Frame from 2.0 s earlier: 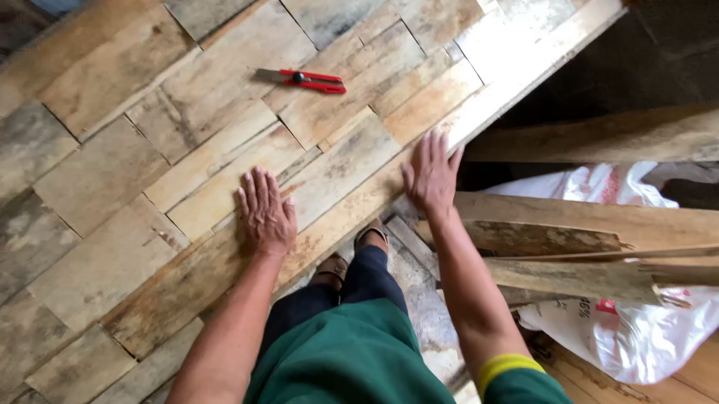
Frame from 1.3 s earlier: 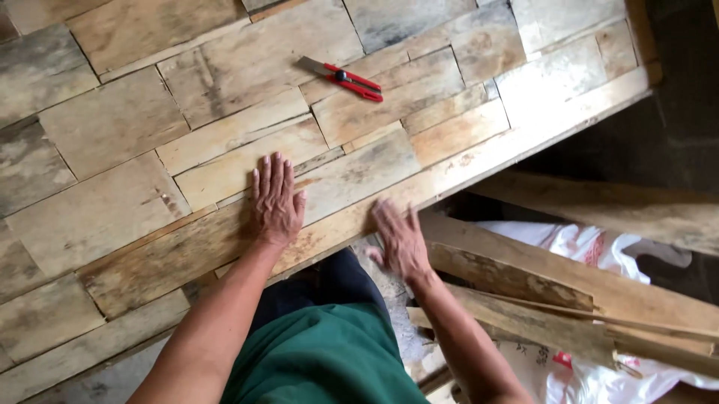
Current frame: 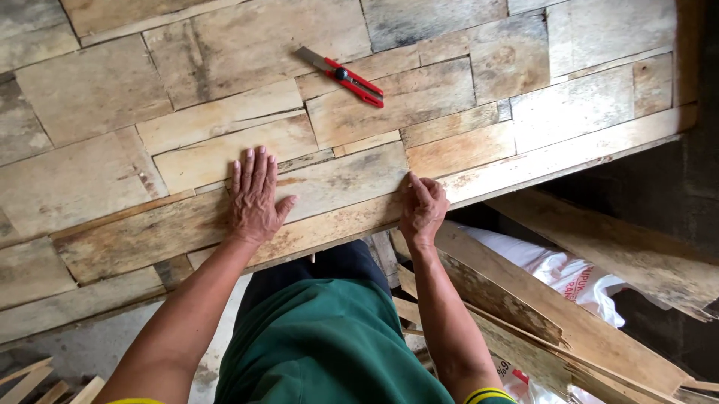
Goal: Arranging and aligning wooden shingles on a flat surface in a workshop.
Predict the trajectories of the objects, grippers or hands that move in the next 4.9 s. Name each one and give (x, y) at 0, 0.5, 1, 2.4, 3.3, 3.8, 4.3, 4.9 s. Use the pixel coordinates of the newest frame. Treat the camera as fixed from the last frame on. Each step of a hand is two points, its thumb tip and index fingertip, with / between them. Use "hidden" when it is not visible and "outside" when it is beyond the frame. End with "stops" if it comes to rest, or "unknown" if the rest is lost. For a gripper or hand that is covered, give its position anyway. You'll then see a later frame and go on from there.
left hand: (296, 197)/(271, 154) (337, 193)/(320, 152) (367, 170)/(351, 123) (371, 166)/(356, 121) (373, 168)/(356, 125) (374, 166)/(355, 123) (371, 168)/(354, 123) (366, 163)/(344, 122)
right hand: (410, 187)/(410, 174) (413, 141)/(431, 113) (408, 142)/(410, 99) (394, 157)/(400, 103) (420, 98)/(447, 54) (396, 175)/(398, 119) (408, 128)/(440, 81) (337, 82)/(345, 75)

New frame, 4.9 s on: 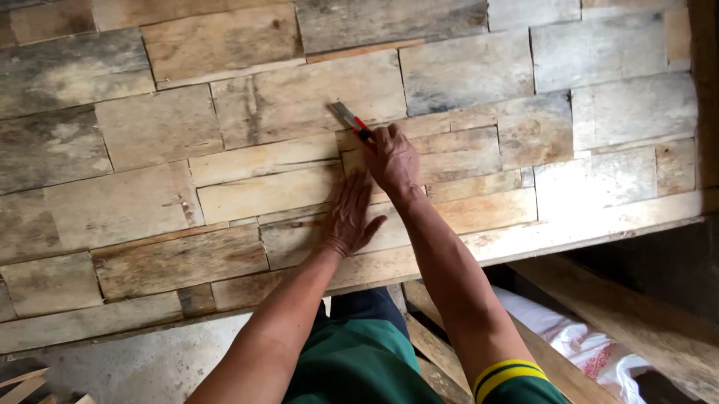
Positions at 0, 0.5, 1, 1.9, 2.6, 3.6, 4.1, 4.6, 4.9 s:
red utility knife: (364, 134) (342, 104) (350, 96) stops
left hand: (384, 216)/(368, 177) (337, 199)/(342, 177) (341, 192)/(350, 169) (340, 194)/(351, 171) (342, 186)/(349, 161) (261, 165)/(227, 128) (281, 166)/(279, 116) (266, 135)/(247, 78) (261, 144)/(250, 91)
right hand: (366, 141)/(373, 136) (354, 117)/(371, 104) (365, 220)/(377, 172) (362, 188)/(399, 158) (369, 176)/(370, 177) (289, 143)/(288, 104) stops

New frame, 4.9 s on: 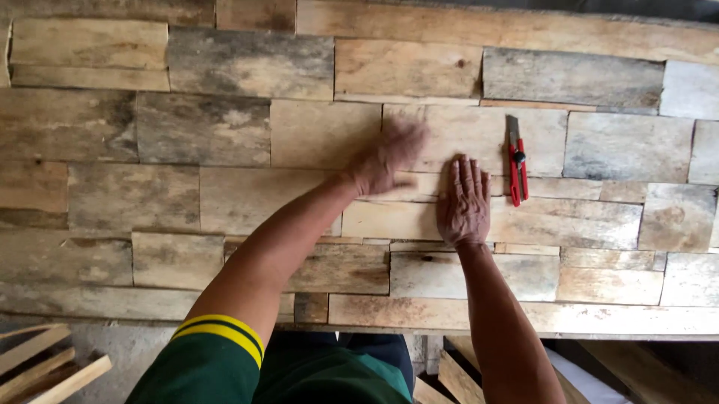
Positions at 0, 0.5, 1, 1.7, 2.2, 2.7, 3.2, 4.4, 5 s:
left hand: (418, 186)/(426, 135) (338, 88)/(341, 75) (344, 92)/(347, 97) (398, 216)/(385, 205) (423, 219)/(452, 168) (423, 230)/(449, 173) (360, 238)/(385, 188) (335, 225)/(345, 161) (355, 222)/(361, 194)
right hand: (443, 194)/(457, 161) (444, 192)/(458, 161) (444, 193)/(459, 161) (447, 188)/(462, 156) (449, 188)/(465, 157) (447, 188)/(463, 159) (446, 190)/(461, 158) (448, 190)/(462, 155) (416, 202)/(434, 173)

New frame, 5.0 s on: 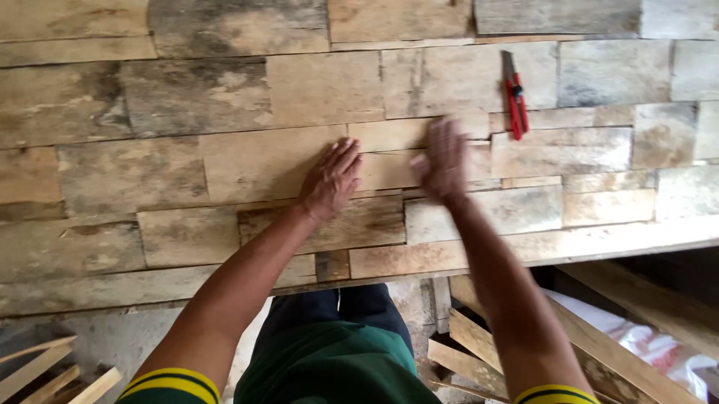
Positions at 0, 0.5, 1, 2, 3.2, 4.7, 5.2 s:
left hand: (360, 182)/(362, 153) (360, 184)/(363, 158) (359, 184)/(362, 163) (356, 186)/(362, 158) (362, 197)/(353, 151) (327, 212)/(316, 181) (325, 228)/(314, 199)
right hand: (416, 155)/(433, 123) (385, 206)/(398, 165) (390, 176)/(413, 139) (372, 180)/(383, 148) (386, 170)/(408, 136) (362, 233)/(366, 221) (348, 228)/(367, 194)

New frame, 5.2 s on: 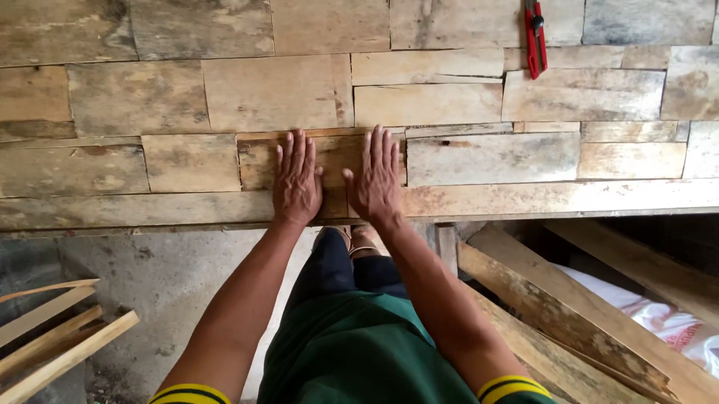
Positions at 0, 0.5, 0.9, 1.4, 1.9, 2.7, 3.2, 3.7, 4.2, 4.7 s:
left hand: (322, 168)/(311, 136) (310, 175)/(312, 141) (320, 169)/(308, 139) (321, 170)/(308, 139) (352, 194)/(309, 138) (368, 195)/(341, 151) (407, 210)/(416, 178) (406, 207)/(416, 178) (405, 205)/(415, 176) (341, 208)/(329, 180)
right hand: (345, 168)/(365, 132) (335, 188)/(345, 148) (331, 214)/(360, 176) (373, 234)/(384, 202) (359, 260)/(369, 226) (483, 188)/(521, 164) (468, 186)/(487, 154) (507, 143)/(536, 113) (467, 180)/(492, 157) (379, 240)/(391, 200)

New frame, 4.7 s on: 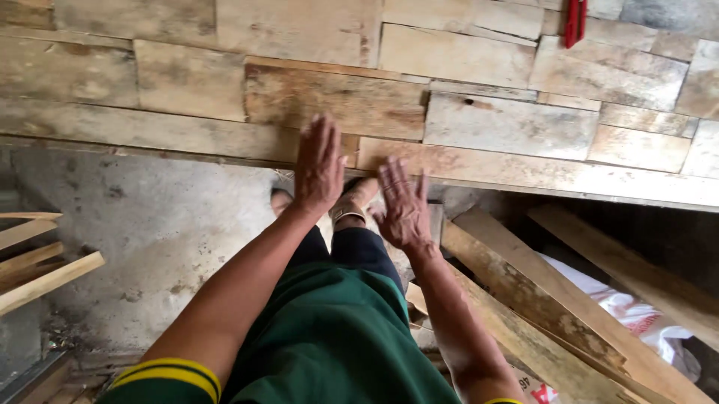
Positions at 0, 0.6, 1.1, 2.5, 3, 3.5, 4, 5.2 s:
left hand: (345, 160)/(338, 124) (308, 184)/(291, 145) (299, 189)/(288, 145) (217, 133)/(204, 99) (228, 134)/(225, 101) (213, 109)/(203, 76) (195, 83)/(157, 33) (249, 104)/(249, 64)
right hand: (378, 201)/(397, 159) (355, 177)/(385, 151) (318, 188)/(339, 152) (241, 155)/(247, 112) (246, 97)/(257, 56) (235, 87)/(243, 47) (226, 82)/(230, 42) (270, 91)/(292, 58)

